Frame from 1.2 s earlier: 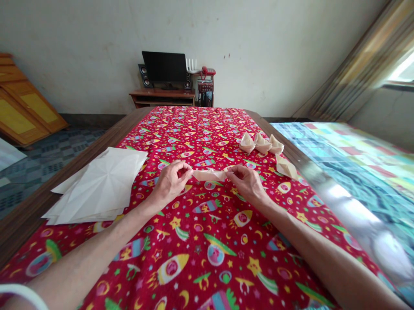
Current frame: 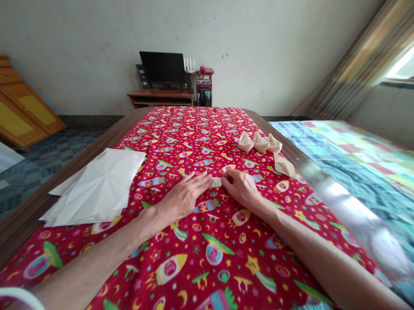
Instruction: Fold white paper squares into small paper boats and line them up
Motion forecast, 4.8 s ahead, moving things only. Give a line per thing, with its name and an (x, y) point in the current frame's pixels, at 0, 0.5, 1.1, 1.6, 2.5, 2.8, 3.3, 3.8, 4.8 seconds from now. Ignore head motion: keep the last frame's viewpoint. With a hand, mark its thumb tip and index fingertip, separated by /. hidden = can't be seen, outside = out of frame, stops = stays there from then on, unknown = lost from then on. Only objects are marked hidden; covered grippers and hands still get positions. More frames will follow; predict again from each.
folded white paper boat: (214, 183) (214, 183) (207, 183) (208, 184) (207, 183) (209, 179) (207, 182) (208, 183) (200, 183)
left hand: (194, 193)/(214, 181) (194, 194)/(214, 184) (185, 197)/(204, 187) (192, 195)/(210, 184) (184, 189)/(197, 185) (187, 183)/(192, 169) (193, 184)/(196, 178) (193, 184)/(194, 183) (187, 178)/(186, 165)
right hand: (225, 179)/(224, 182) (224, 181)/(218, 177) (215, 192)/(212, 187) (212, 194)/(206, 187) (221, 186)/(219, 176) (222, 186)/(223, 182) (223, 185)/(223, 187) (224, 182)/(223, 184) (215, 193)/(215, 198)

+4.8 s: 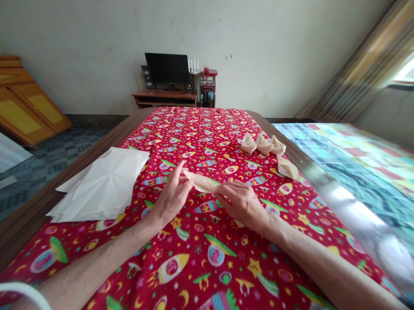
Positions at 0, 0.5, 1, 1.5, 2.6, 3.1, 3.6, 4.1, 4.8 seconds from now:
folded white paper boat: (203, 183) (209, 184) (210, 184) (209, 185) (207, 179) (209, 193) (210, 196) (212, 190) (255, 163)
left hand: (189, 179)/(189, 166) (203, 190)/(204, 188) (206, 189)/(209, 189) (207, 192)/(199, 192) (201, 180)/(200, 174) (205, 193)/(208, 188) (204, 195)/(211, 189) (211, 191)/(210, 185) (211, 188)/(208, 176)
right hand: (217, 194)/(217, 199) (221, 190)/(220, 191) (221, 189)/(220, 191) (221, 189)/(223, 193) (219, 191)/(219, 195) (215, 188)/(219, 197) (218, 192)/(224, 202) (219, 187)/(220, 192) (260, 160)/(255, 164)

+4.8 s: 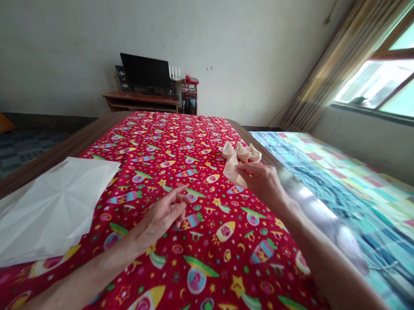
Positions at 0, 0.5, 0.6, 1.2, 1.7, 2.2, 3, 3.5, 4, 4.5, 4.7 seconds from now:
folded white paper boat: (234, 172) (265, 175) (265, 175) (262, 174) (265, 174) (263, 172) (261, 173) (265, 174) stops
creased white paper square: (61, 194) (61, 194) (61, 194) (61, 194) (61, 194) (61, 194) (61, 194) (61, 194) (56, 199) (70, 198) (114, 193)
left hand: (190, 201)/(188, 187) (190, 206)/(194, 203) (191, 206)/(195, 204) (189, 207)/(194, 207) (188, 209)/(195, 209) (189, 209)/(195, 210) (189, 210)/(196, 211) (129, 201)/(137, 190) (82, 217)/(87, 207) (49, 220)/(62, 213) (102, 224)/(121, 209)
right hand: (239, 169)/(235, 172) (271, 166)/(269, 170) (270, 168)/(268, 172) (265, 174)/(265, 179) (263, 174)/(266, 177) (263, 172)/(265, 176) (259, 162)/(260, 167) (210, 198)/(216, 204) (211, 197)/(216, 204) (210, 198)/(216, 203) (212, 197)/(212, 200)

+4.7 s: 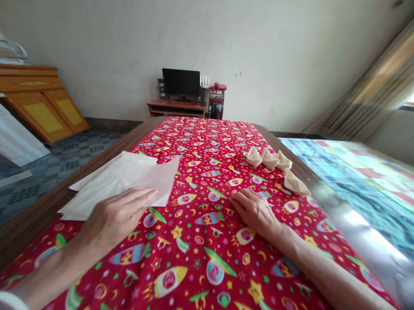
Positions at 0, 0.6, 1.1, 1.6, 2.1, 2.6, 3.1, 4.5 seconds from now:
creased white paper square: (154, 182) (206, 195) (208, 200) (207, 198) (205, 195) stops
left hand: (145, 204)/(159, 195) (195, 218)/(208, 216) (183, 209)/(197, 210) (189, 210)/(186, 220) (187, 198)/(180, 207) (187, 196)/(183, 195) (209, 219)/(217, 203) (207, 220)/(219, 207)
right hand: (233, 200)/(234, 202) (229, 214)/(221, 212) (236, 214)/(226, 212) (231, 208)/(236, 219) (227, 196)/(230, 204) (225, 193)/(229, 200) stops

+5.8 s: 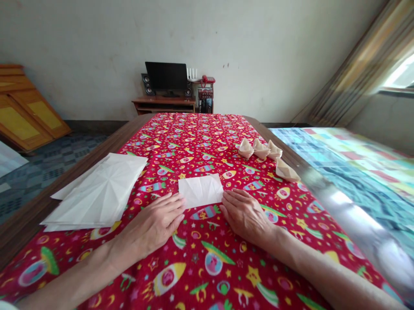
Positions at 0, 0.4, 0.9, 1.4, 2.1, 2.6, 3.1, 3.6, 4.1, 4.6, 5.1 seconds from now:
left hand: (183, 216)/(191, 208) (212, 206)/(220, 190) (197, 210)/(195, 183) (197, 208)/(194, 183) (191, 202)/(198, 200) (189, 202)/(190, 205) (188, 195)/(179, 203) (188, 192)/(194, 187) (199, 210)/(210, 196) (196, 211)/(204, 200) (188, 210)/(193, 205)
right hand: (222, 206)/(220, 204) (220, 199)/(215, 195) (214, 193)/(212, 179) (204, 206)/(202, 203) (220, 196)/(213, 196) (216, 201)/(216, 205) (213, 192)/(219, 199) (213, 191)/(219, 197) (212, 191)/(218, 194) (210, 213)/(204, 207) (216, 205)/(216, 211)

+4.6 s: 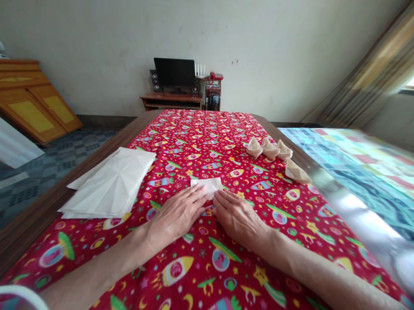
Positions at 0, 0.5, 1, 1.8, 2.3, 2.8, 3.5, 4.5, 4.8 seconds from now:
left hand: (203, 208)/(211, 197) (195, 206)/(200, 202) (195, 206)/(196, 199) (194, 195)/(206, 175) (203, 212)/(205, 212) (201, 203)/(196, 212) (201, 203)/(192, 212) (204, 208)/(215, 202) (200, 215)/(219, 206)
right hand: (217, 210)/(210, 204) (223, 203)/(222, 209) (221, 192)/(226, 192) (226, 195)/(226, 200) (217, 210)/(220, 213) (224, 217)/(220, 215) (226, 217)/(220, 211) (226, 216)/(219, 210) (223, 216)/(217, 209)

